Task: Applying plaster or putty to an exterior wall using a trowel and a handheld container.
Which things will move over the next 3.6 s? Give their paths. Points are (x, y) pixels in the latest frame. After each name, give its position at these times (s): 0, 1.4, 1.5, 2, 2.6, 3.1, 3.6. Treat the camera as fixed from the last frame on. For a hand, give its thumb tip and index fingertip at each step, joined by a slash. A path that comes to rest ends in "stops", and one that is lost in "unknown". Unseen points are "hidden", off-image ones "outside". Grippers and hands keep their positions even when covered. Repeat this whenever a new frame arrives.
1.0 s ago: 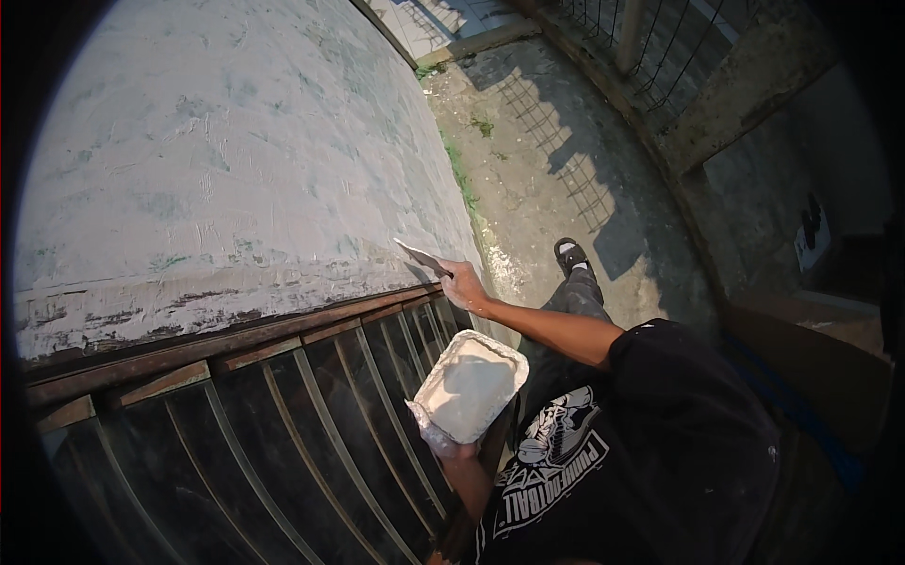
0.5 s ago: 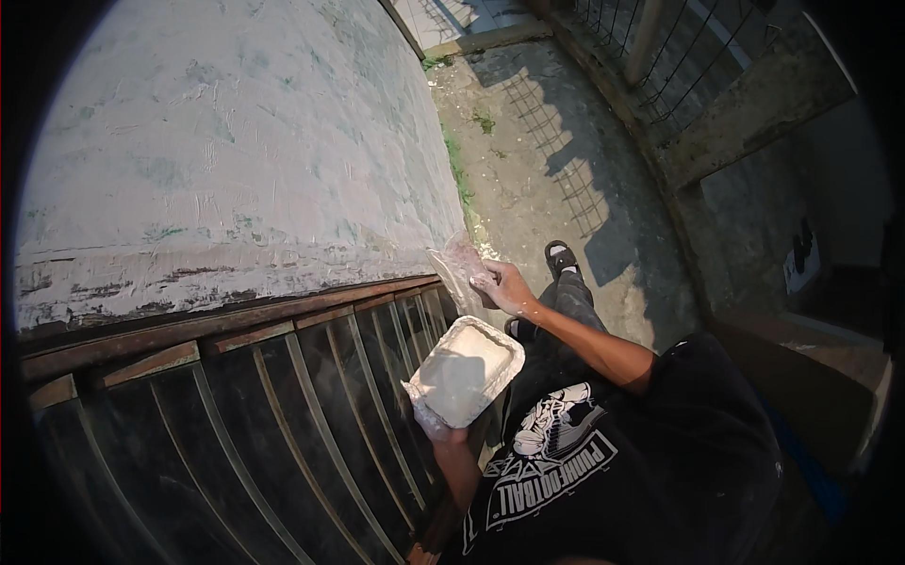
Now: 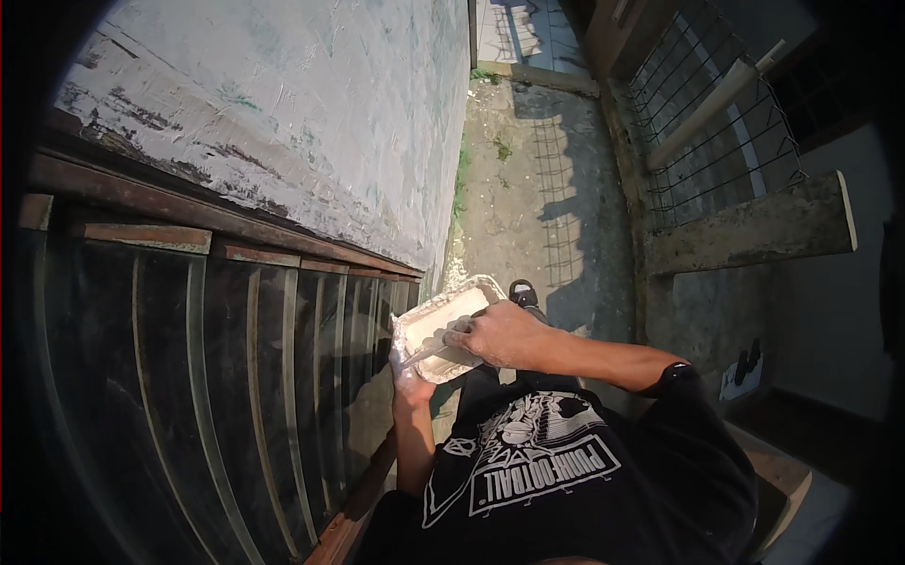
flat plaster scraper: (436, 343) (409, 266) (411, 268) (423, 261) (408, 261) (423, 251) (423, 260)
rectangular plastic tub of plaster: (448, 328) (471, 406) (467, 406) (465, 404) (471, 406) (472, 397) (479, 387)
left hand: (396, 323)/(430, 309) (439, 424)/(447, 408) (435, 424)/(444, 407) (432, 421)/(443, 405) (439, 421)/(446, 406) (439, 409)/(448, 395) (443, 397)/(452, 383)
right hand: (475, 343)/(452, 335) (419, 281)/(412, 264) (420, 283)/(413, 267) (433, 280)/(431, 268) (420, 282)/(415, 267) (433, 276)/(428, 258) (434, 285)/(429, 264)

